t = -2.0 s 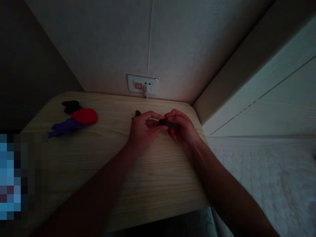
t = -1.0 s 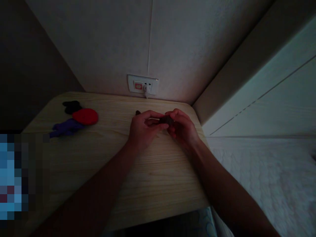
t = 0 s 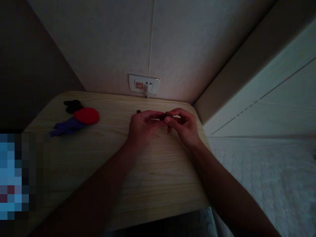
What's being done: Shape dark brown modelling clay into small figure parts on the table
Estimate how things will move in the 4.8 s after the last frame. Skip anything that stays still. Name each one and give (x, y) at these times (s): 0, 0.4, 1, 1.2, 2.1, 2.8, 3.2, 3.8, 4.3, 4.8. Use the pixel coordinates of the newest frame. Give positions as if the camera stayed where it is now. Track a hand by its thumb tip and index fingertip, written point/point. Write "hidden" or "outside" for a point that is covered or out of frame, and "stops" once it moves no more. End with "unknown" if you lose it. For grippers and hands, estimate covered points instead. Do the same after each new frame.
left hand: (171, 121)/(164, 115) (172, 125)/(165, 117) (170, 122)/(165, 113) (171, 121)/(166, 114) (170, 125)/(164, 114) (166, 117)/(166, 110) (168, 118)/(170, 112) (166, 115)/(166, 109) stops
right hand: (165, 119)/(169, 117) (171, 114)/(172, 117) (169, 117)/(169, 114) (166, 119)/(169, 115) (171, 115)/(168, 114) (164, 119)/(168, 113) (160, 123)/(162, 113) (158, 126)/(160, 113) (169, 115)/(165, 110) (165, 117)/(167, 110)

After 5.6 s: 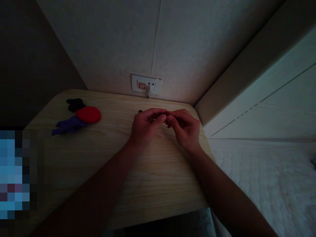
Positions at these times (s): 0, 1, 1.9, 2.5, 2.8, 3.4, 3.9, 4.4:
left hand: (169, 115)/(168, 112) (165, 109)/(163, 123) (166, 118)/(161, 113) (167, 116)/(167, 115) (169, 114)/(165, 115) (168, 116)/(166, 110) (169, 116)/(166, 110) (171, 117)/(169, 111)
right hand: (168, 117)/(166, 115) (160, 125)/(159, 115) (166, 118)/(168, 113) (170, 117)/(167, 112) (168, 119)/(166, 111) (170, 116)/(169, 106) (173, 113)/(168, 115) (173, 113)/(169, 116)

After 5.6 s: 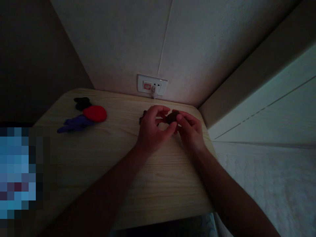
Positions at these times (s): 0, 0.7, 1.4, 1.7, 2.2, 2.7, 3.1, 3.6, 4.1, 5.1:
left hand: (175, 122)/(169, 112) (178, 113)/(170, 117) (179, 115)/(173, 113) (175, 112)/(169, 113) (176, 116)/(173, 114) (178, 116)/(176, 114) (177, 117)/(174, 115) (178, 117)/(174, 114) (177, 115)/(173, 114) (179, 121)/(174, 111)
right hand: (176, 116)/(174, 112) (173, 120)/(168, 113) (173, 119)/(172, 111) (177, 116)/(173, 115) (175, 123)/(171, 124) (176, 116)/(174, 118) (176, 117)/(174, 116) (177, 115)/(174, 117) (179, 116)/(175, 126) (176, 115)/(174, 116)

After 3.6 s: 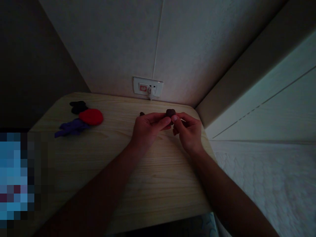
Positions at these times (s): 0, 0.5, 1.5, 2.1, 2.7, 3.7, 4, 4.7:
larger dark brown clay piece: (170, 115) (170, 116) (170, 113) (169, 115) (166, 114) (167, 118) (167, 118) (170, 122)
left hand: (172, 118)/(169, 115) (171, 116)/(168, 115) (173, 121)/(169, 112) (172, 120)/(165, 114) (170, 115)/(166, 112) (167, 112)/(167, 111) (166, 110)/(169, 117) (172, 114)/(173, 125)
right hand: (172, 116)/(169, 118) (174, 117)/(170, 127) (171, 116)/(169, 116) (173, 116)/(169, 124) (167, 121)/(167, 115) (166, 122)/(170, 119) (171, 121)/(165, 108) (170, 122)/(164, 115)

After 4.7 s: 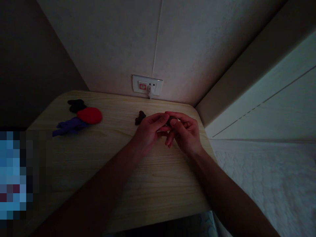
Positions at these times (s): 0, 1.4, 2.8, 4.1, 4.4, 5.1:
larger dark brown clay piece: (170, 120) (166, 120) (160, 113) (137, 112) (145, 114) (163, 118)
smaller dark brown clay piece: hidden hidden hidden (155, 120) (173, 113) (173, 113)
left hand: (172, 113)/(173, 123) (168, 110)/(172, 123) (168, 114)/(167, 106) (136, 102)/(139, 103) unknown
right hand: (170, 120)/(164, 114) (168, 122)/(160, 111) (166, 119)/(167, 117) (154, 124)/(153, 118) (177, 110)/(171, 109) (174, 115)/(174, 108)

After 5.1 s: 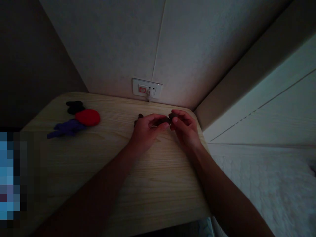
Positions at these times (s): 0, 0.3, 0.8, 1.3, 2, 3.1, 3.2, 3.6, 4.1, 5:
larger dark brown clay piece: (162, 121) (161, 122) (159, 121) (167, 125) (166, 130) (167, 133) (166, 133) (163, 131) (160, 132) (165, 125)
smaller dark brown clay piece: (172, 117) (170, 118) (168, 118) (172, 116) (169, 119) (168, 121) (168, 121) (164, 124) (160, 126) (168, 119)
left hand: (171, 125)/(167, 118) (169, 125)/(167, 118) (168, 123)/(166, 118) (167, 123)/(168, 121) (165, 124)/(167, 123) (168, 123)/(173, 126) (168, 123)/(174, 127) (176, 139)/(170, 138) (175, 137)/(171, 139) (170, 129)/(168, 124)
right hand: (173, 119)/(173, 112) (171, 119)/(170, 114) (167, 120)/(169, 115) (176, 115)/(173, 112) (172, 116)/(169, 115) (171, 118)/(167, 117) (170, 118)/(167, 117) (166, 121)/(163, 121) (162, 125)/(161, 123) (170, 118)/(170, 116)

